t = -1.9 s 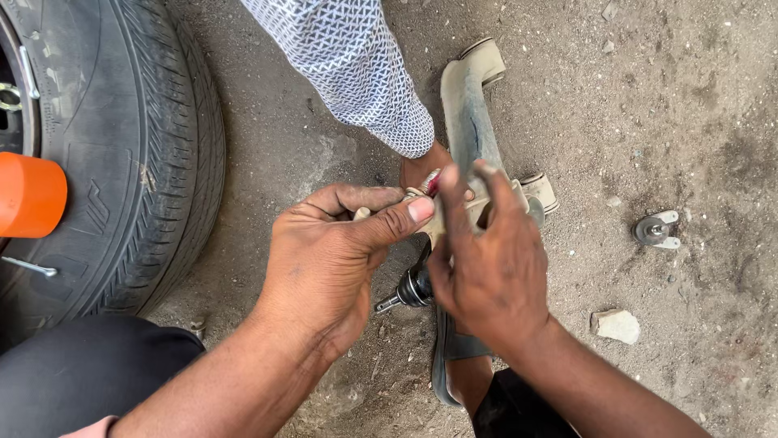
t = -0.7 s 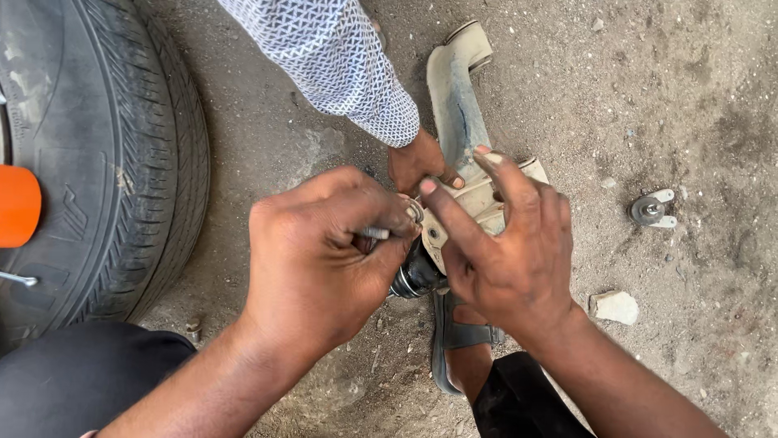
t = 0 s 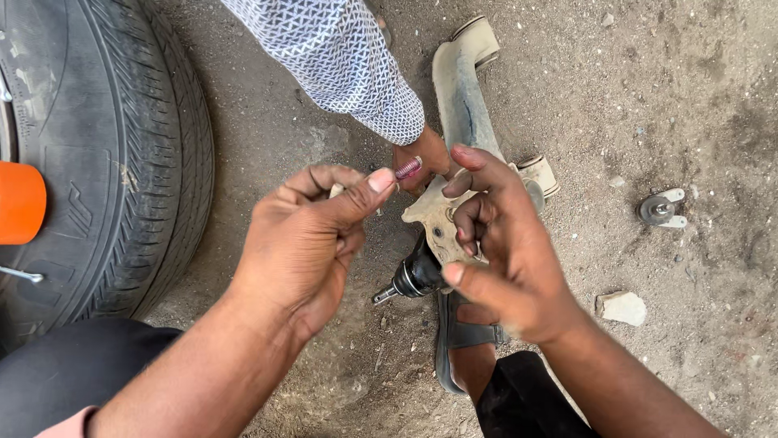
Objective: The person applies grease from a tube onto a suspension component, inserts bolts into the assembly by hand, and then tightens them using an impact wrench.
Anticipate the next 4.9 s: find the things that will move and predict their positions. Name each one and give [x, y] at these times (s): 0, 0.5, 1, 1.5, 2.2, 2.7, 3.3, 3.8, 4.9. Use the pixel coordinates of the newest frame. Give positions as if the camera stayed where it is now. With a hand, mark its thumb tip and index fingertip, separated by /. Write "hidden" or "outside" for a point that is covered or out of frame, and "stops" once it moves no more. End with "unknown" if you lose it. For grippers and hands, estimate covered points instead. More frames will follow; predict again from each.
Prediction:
hex bolt with washer: [404, 172] [357, 194] [341, 181] [353, 196] [425, 228] [483, 218] [535, 209] [517, 226] [515, 257]
hex bolt with washer: [337, 191] [309, 201] [287, 200] [293, 218] [375, 232] [437, 243] hidden hidden hidden
suspension control arm with black ball joint: [474, 144] [474, 144] [474, 144] [474, 144] [474, 144] [474, 144] [474, 144] [553, 204] [564, 213]
left hand: [387, 174]/[372, 176] [335, 183]/[346, 185] [315, 185]/[323, 190] [337, 207]/[332, 198] [423, 240]/[416, 223] [471, 256]/[448, 239] [476, 228]/[446, 199] [458, 276]/[445, 203] [475, 283]/[455, 209]
right hand: [450, 274]/[462, 157] [403, 220]/[378, 169] [378, 226]/[369, 164] [383, 237]/[368, 176] [451, 259]/[449, 194] [461, 271]/[453, 246] [525, 216]/[544, 186] [508, 232]/[529, 204] [517, 267]/[519, 232]

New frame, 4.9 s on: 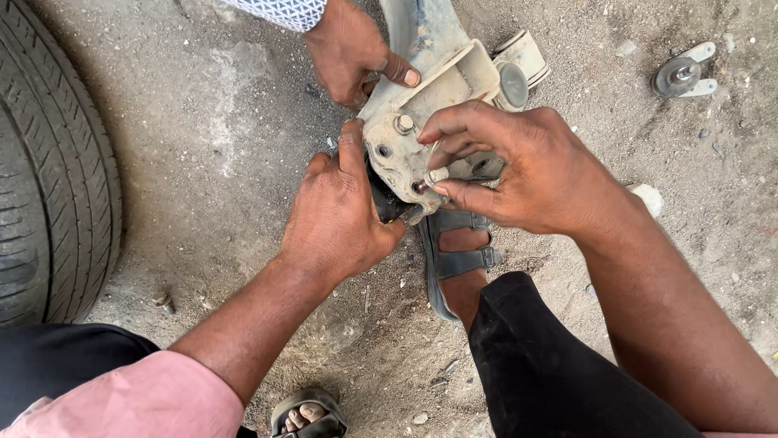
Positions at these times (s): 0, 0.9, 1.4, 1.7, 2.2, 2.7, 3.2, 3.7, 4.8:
hex bolt with washer: [430, 180] [423, 196] [421, 194] [418, 198] [412, 203] hidden hidden hidden hidden
left hand: [396, 225]/[343, 119] [382, 237]/[337, 130] [381, 236]/[333, 129] [377, 239]/[329, 134] [376, 242]/[328, 137] [372, 243]/[320, 134] [371, 237]/[327, 175] [361, 244]/[322, 178] [361, 249]/[322, 183]
right hand: [439, 195]/[428, 138] [417, 221]/[403, 172] [424, 214]/[402, 164] [417, 218]/[395, 181] [418, 220]/[391, 186] [415, 258]/[392, 211] [416, 225]/[404, 190] [405, 211]/[423, 180] [399, 218]/[412, 179]

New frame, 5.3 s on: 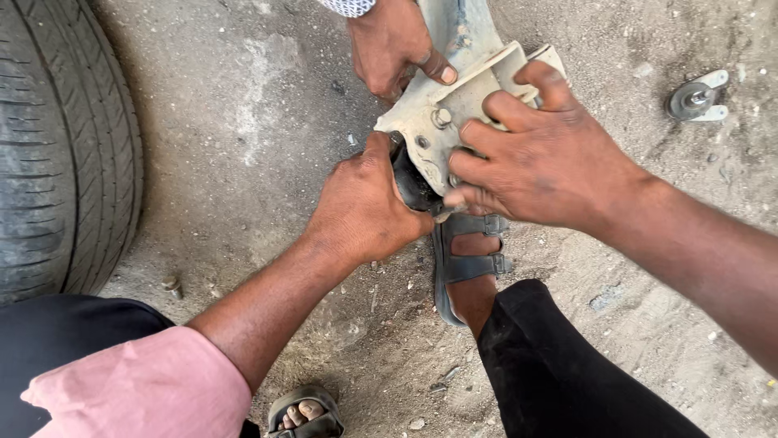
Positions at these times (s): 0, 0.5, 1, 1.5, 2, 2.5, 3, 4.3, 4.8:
suspension control arm with black ball joint: [475, 68] [478, 67] [479, 65] [480, 63] [480, 61] [483, 60] [488, 60] [478, 61] [477, 62]
right hand: [462, 200]/[469, 161] [464, 196]/[475, 172] [459, 203]/[479, 178] [459, 203]/[482, 173] [458, 204]/[486, 175] [465, 213]/[484, 177] [494, 185]/[467, 167] [471, 195]/[481, 174] [490, 190]/[466, 174]

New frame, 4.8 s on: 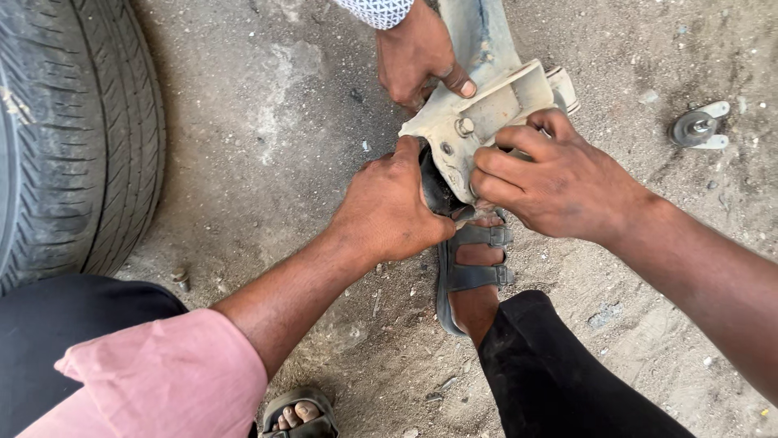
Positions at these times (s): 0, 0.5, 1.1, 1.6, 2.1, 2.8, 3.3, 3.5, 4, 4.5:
hex bolt with washer: hidden [477, 187] [475, 189] [482, 175] [488, 162] stops
suspension control arm with black ball joint: [497, 82] [498, 79] [497, 73] [507, 70] [507, 68] [563, 63] outside outside outside outside
left hand: [442, 230]/[411, 164] [445, 228]/[411, 164] [446, 227]/[409, 160] [448, 228]/[409, 155] [443, 217]/[404, 152] [476, 145]/[445, 161] [462, 88]/[428, 126] [462, 83]/[429, 119] [401, 103]/[414, 109] outside
right hand: [501, 197]/[479, 181] [501, 197]/[476, 174] [501, 198]/[475, 177] [480, 206]/[488, 183] [499, 143]/[472, 139] outside unknown

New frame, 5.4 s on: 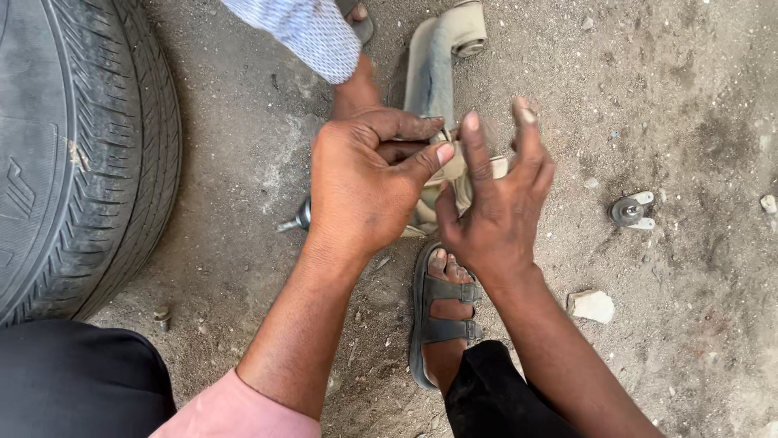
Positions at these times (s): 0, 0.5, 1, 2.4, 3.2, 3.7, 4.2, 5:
hex bolt with washer: [442, 136] [445, 150] [454, 155] [415, 160] [373, 224] [278, 159] [247, 163] [229, 165]
left hand: [447, 148]/[437, 128] [442, 164]/[440, 143] [445, 146]/[438, 149] [410, 171]/[406, 157] [374, 230]/[334, 199] [92, 197]/[28, 132] [72, 174]/[17, 116] [72, 171]/[19, 138]
right hand: [455, 177]/[480, 122] [452, 181]/[463, 127] [437, 208]/[480, 132] [441, 207]/[455, 177] [385, 239]/[365, 215] [286, 171]/[273, 129] [255, 171]/[227, 125] [242, 170]/[210, 128]

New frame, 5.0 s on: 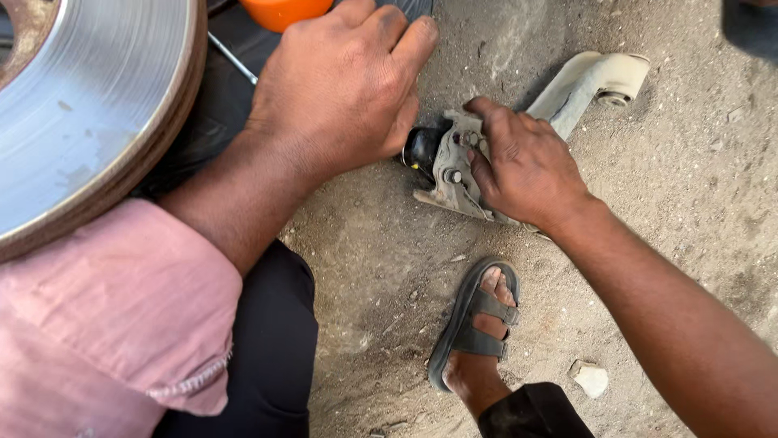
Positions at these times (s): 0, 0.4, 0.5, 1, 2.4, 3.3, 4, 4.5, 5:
left hand: [404, 87]/[411, 41] [392, 88]/[405, 39] [391, 89]/[403, 41] [388, 83]/[399, 45] [369, 101]/[391, 45] unknown
right hand: [476, 148]/[481, 100] [462, 144]/[475, 108] [460, 144]/[476, 103] [460, 136]/[470, 105] [448, 132]/[439, 111] [444, 144]/[448, 123] [441, 145]/[439, 110] [435, 145]/[450, 95] [440, 141]/[422, 96]

